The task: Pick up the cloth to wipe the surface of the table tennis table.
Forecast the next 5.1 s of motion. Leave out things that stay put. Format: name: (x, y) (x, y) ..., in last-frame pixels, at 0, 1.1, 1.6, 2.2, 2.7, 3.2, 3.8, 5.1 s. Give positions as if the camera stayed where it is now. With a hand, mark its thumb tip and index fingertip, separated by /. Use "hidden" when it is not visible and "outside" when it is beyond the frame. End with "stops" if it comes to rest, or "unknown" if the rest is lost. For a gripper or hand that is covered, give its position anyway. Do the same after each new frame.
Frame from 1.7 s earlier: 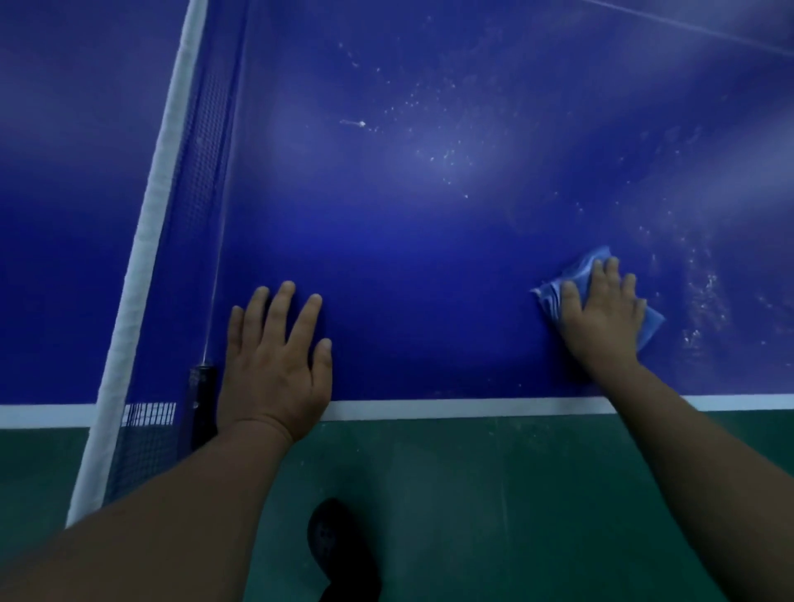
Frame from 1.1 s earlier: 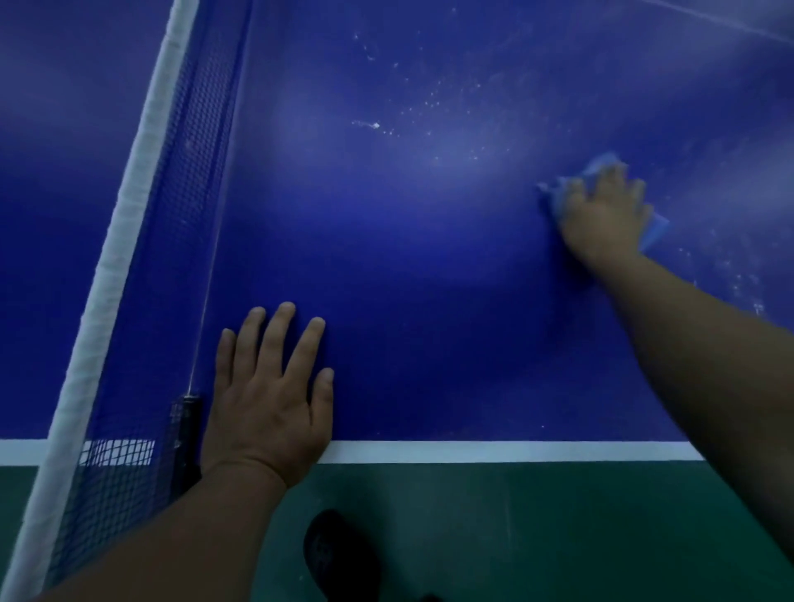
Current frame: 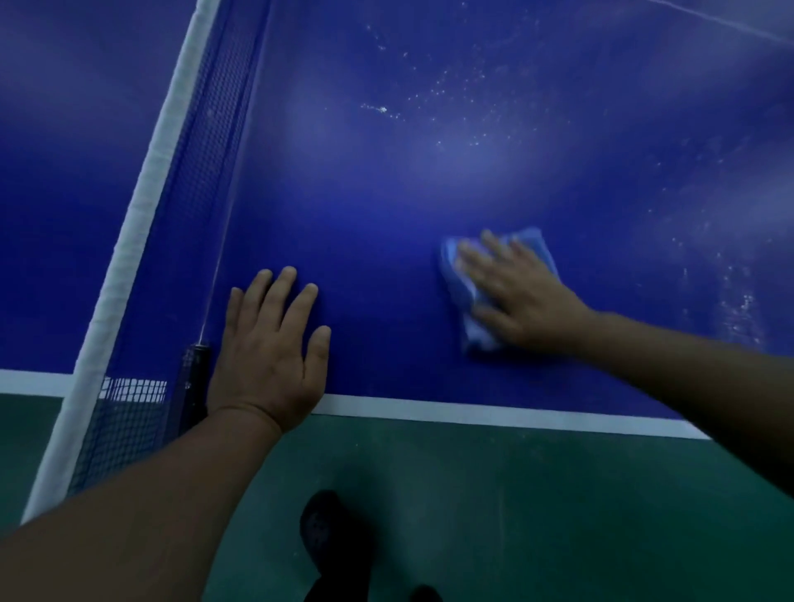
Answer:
folded blue cloth: (499, 288) (631, 355) (606, 260) (551, 122) (570, 104) (333, 163) (306, 125) (432, 198)
left hand: (321, 325)/(305, 287) (348, 308)/(342, 273) (354, 280)/(326, 248) (354, 278)/(323, 258) (351, 272)/(322, 258) (348, 277)/(325, 261) (349, 282)/(326, 262) (341, 276)/(311, 257)
right hand: (468, 292)/(457, 248) (601, 328)/(635, 308) (566, 231)/(599, 215) (520, 102)/(552, 85) (530, 88)/(559, 71) (282, 160)/(301, 113) (262, 134)/(267, 102) (444, 233)/(397, 228)

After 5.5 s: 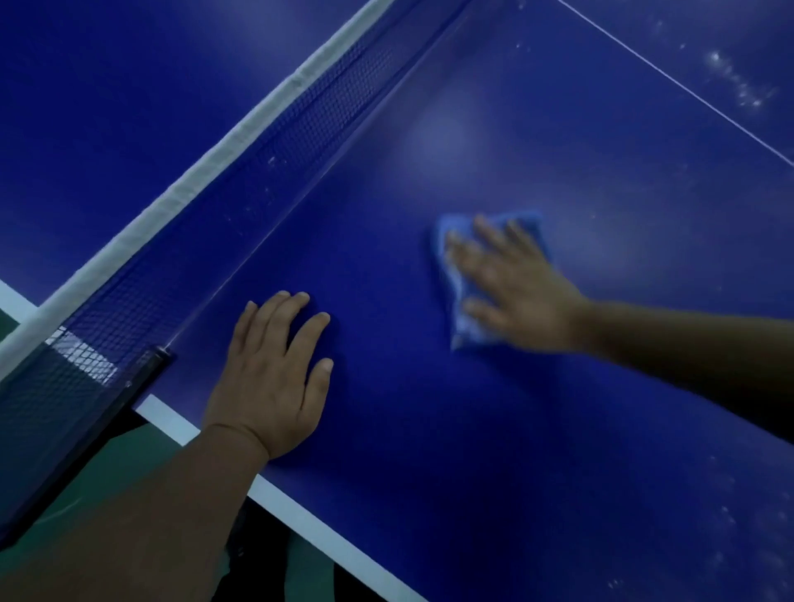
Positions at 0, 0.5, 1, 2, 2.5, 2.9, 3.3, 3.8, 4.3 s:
folded blue cloth: (493, 278) (529, 259) (539, 227) (482, 89) (499, 43) (523, 24) (522, 8) (496, 46) (665, 108)
left hand: (323, 356)/(313, 318) (337, 326)/(323, 296) (435, 182)/(426, 147) (429, 189)/(428, 162) (428, 189)/(428, 165) (427, 188)/(428, 164) (426, 192)/(427, 165) (425, 194)/(429, 164) (431, 182)/(427, 167)
right hand: (468, 280)/(461, 230) (507, 252)/(518, 207) (513, 222)/(521, 181) (449, 79)/(475, 49) (453, 36)/(486, 12) (478, 21)/outside (480, 3)/outside (468, 24)/outside (638, 70)/(667, 71)

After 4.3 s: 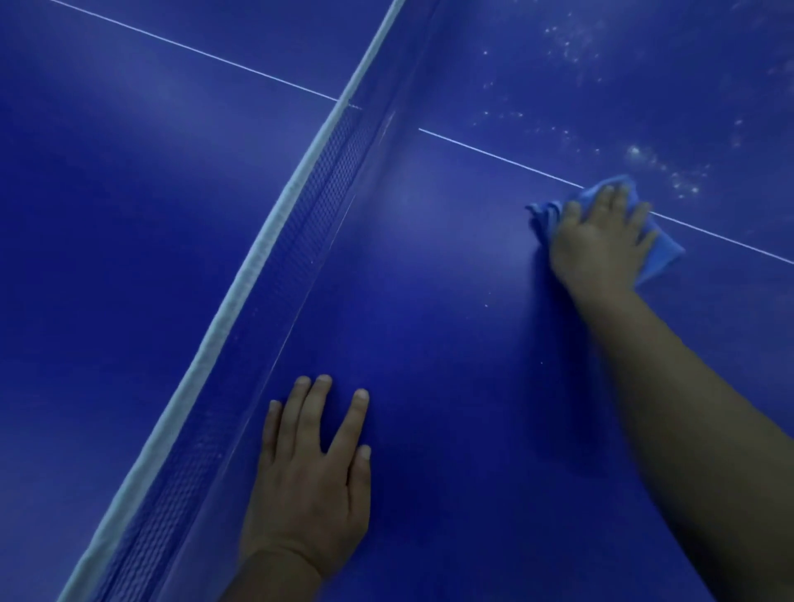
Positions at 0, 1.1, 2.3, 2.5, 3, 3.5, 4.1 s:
folded blue cloth: (604, 236) (682, 276) (447, 484) (411, 270) (565, 298) (701, 281) (693, 290)
left hand: (361, 441)/(354, 394) (361, 446)/(352, 391) (293, 496)/(279, 424) (285, 484)/(273, 422) (423, 345)/(403, 291) (430, 354)/(402, 304) (431, 356)/(412, 302)
right hand: (562, 205)/(593, 191) (644, 241)/(687, 230) (432, 488)/(382, 446) (382, 302)/(362, 249) (518, 328)/(508, 275) (659, 256)/(695, 239) (667, 257)/(711, 242)

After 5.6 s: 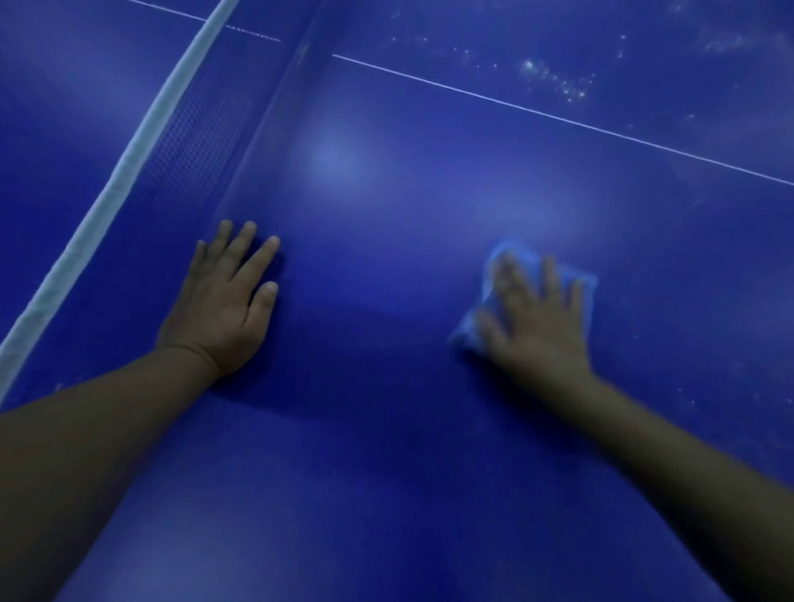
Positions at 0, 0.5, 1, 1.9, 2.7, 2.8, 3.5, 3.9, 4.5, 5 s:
folded blue cloth: (526, 308) (476, 340) (365, 469) (547, 371) (470, 340) (449, 313) outside (368, 543) outside outside
left hand: (271, 283)/(265, 240) (270, 284)/(274, 252) (260, 280)/(264, 248) (280, 287)/(279, 249) (201, 524)/(190, 452) (198, 522)/(189, 452) (199, 528)/(203, 455) (205, 521)/(204, 450) (193, 555)/(200, 459) (207, 552)/(228, 467)
right hand: (489, 302)/(506, 254) (451, 333)/(464, 286) (351, 486)/(308, 449) (508, 354)/(530, 306) (417, 349)/(432, 299) (403, 309)/(430, 263) outside/(431, 531) (331, 524)/(366, 459) outside/(356, 572) outside/(459, 585)

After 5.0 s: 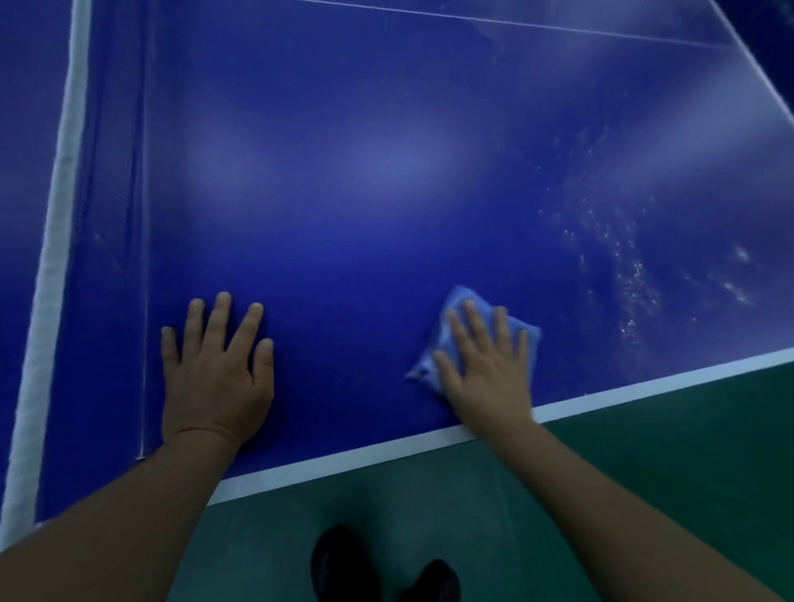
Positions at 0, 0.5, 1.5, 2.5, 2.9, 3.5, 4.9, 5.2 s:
folded blue cloth: (476, 351) (545, 337) (682, 338) (487, 268) (677, 291) (660, 291) (642, 309) (572, 308)
left hand: (263, 341)/(248, 303) (385, 349)/(359, 312) (480, 388)/(432, 360) (475, 389)/(426, 370) stops
right hand: (429, 353)/(442, 310) (505, 326)/(518, 290) (641, 327)/(658, 305) (461, 268)/(468, 234) (662, 265)/(683, 257) (649, 273)/(667, 259) (620, 318)/(598, 287) (556, 328)/(533, 293)

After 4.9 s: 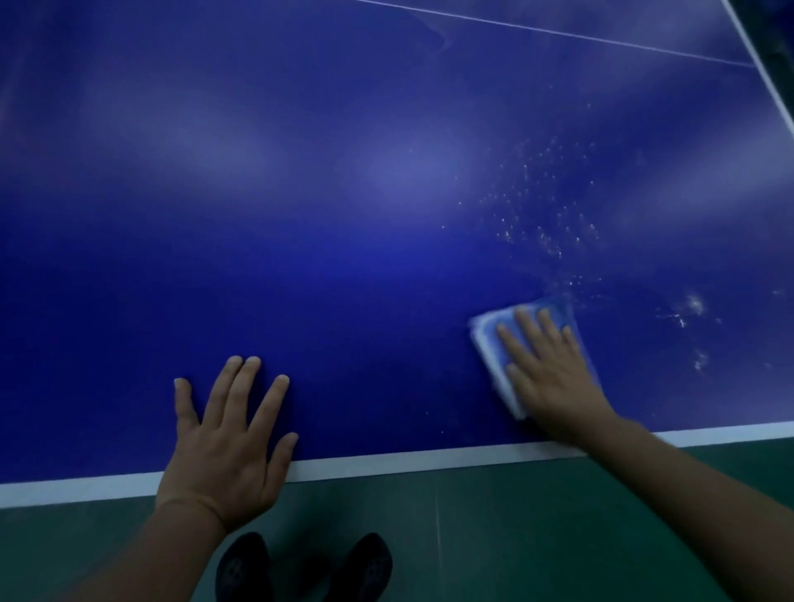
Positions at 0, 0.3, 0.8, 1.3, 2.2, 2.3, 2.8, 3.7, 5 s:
folded blue cloth: (533, 356) (448, 345) (434, 363) (386, 423) (435, 382) (516, 363) (340, 305) (432, 272) (452, 261)
left hand: (293, 423)/(267, 394) (291, 425)/(268, 392) (282, 433)/(269, 384) (177, 427)/(169, 394) (252, 423)/(231, 384) (278, 410)/(263, 379) (240, 322)/(226, 301) stops
right hand: (503, 364)/(495, 324) (422, 366)/(411, 321) (400, 397)/(375, 356) (359, 478)/(321, 438) (391, 399)/(391, 350) (463, 363)/(472, 319) (295, 324)/(299, 281) (395, 281)/(394, 239) (414, 270)/(418, 231)

